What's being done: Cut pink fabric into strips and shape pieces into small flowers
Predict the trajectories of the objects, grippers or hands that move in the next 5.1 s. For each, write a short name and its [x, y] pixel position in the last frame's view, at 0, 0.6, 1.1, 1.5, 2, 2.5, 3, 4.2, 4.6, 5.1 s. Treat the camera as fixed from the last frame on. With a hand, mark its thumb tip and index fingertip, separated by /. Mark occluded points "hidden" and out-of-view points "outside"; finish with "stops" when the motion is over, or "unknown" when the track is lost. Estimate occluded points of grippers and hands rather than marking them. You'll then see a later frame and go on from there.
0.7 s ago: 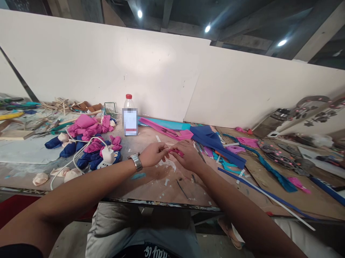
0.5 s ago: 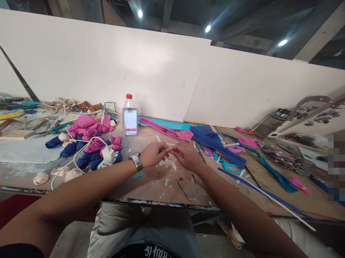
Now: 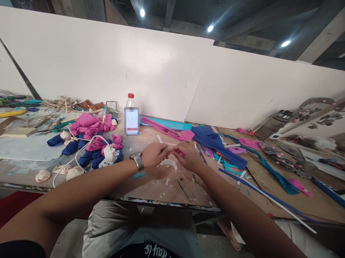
left hand: [172, 148]/[168, 156] [173, 151]/[168, 157] [173, 147]/[168, 157] [175, 149]/[170, 156] [171, 152]/[168, 157] [175, 151]/[169, 156] [170, 151]/[168, 154] stops

